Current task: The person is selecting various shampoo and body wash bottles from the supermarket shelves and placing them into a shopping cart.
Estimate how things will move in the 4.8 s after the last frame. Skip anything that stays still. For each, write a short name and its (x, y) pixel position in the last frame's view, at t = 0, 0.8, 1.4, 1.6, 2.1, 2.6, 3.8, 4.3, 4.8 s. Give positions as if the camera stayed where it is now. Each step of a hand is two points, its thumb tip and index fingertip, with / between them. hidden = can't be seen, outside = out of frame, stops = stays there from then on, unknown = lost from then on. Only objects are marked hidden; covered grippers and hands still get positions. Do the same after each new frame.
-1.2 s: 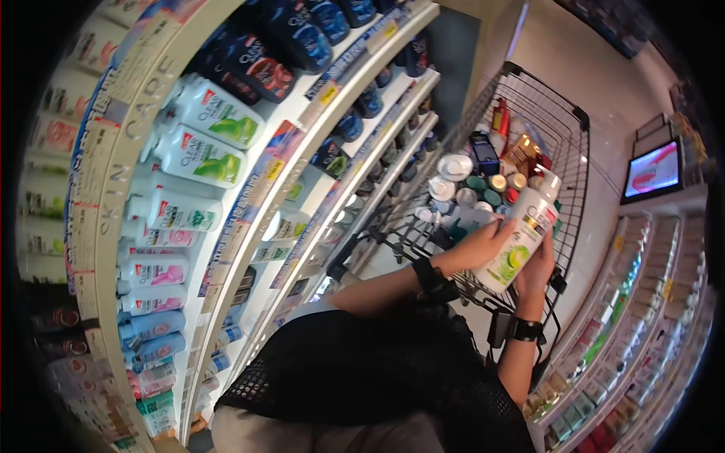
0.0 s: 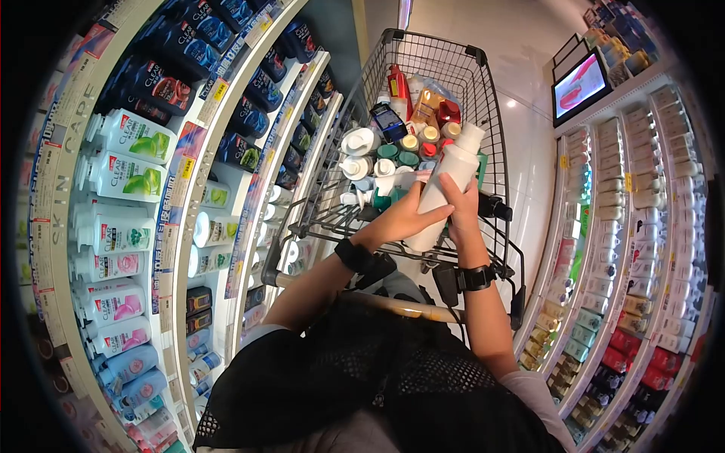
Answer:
white Clear shampoo pump bottle with lime label: (444, 190) (413, 217) (392, 248) (390, 258) (378, 250) (389, 287) (263, 280) (231, 207) (238, 192)
left hand: (446, 204)/(435, 179) (387, 202)/(429, 217) (358, 236)/(405, 252) (356, 251)/(403, 265) (364, 279)/(372, 261) (332, 303)/(313, 269) (251, 291)/(238, 272) (239, 209)/(220, 206) (242, 189)/(231, 186)
right hand: (446, 171)/(450, 157) (451, 206)/(423, 198) (420, 242)/(389, 245) (419, 253)/(389, 255) (372, 292)/(390, 250) (394, 317)/(359, 283) (361, 295)/(350, 279) (347, 308)/(337, 294) (351, 309)/(339, 292)

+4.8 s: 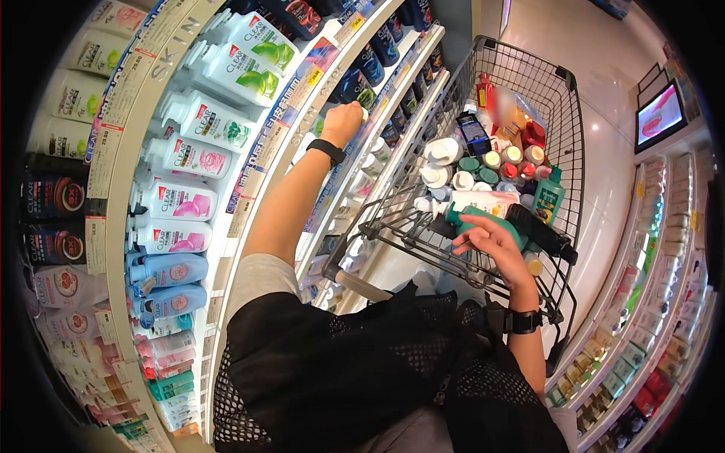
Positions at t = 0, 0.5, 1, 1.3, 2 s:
white Clear shampoo pump bottle with lime label: (356, 118) (333, 128) stops
left hand: (362, 115)/(352, 109) (328, 110)/(315, 110) (318, 100)/(309, 109) (319, 104)/(302, 113) (320, 124)/(304, 124)
right hand: (475, 231)/(462, 216) (479, 226)/(468, 212) (484, 224)/(475, 209) stops

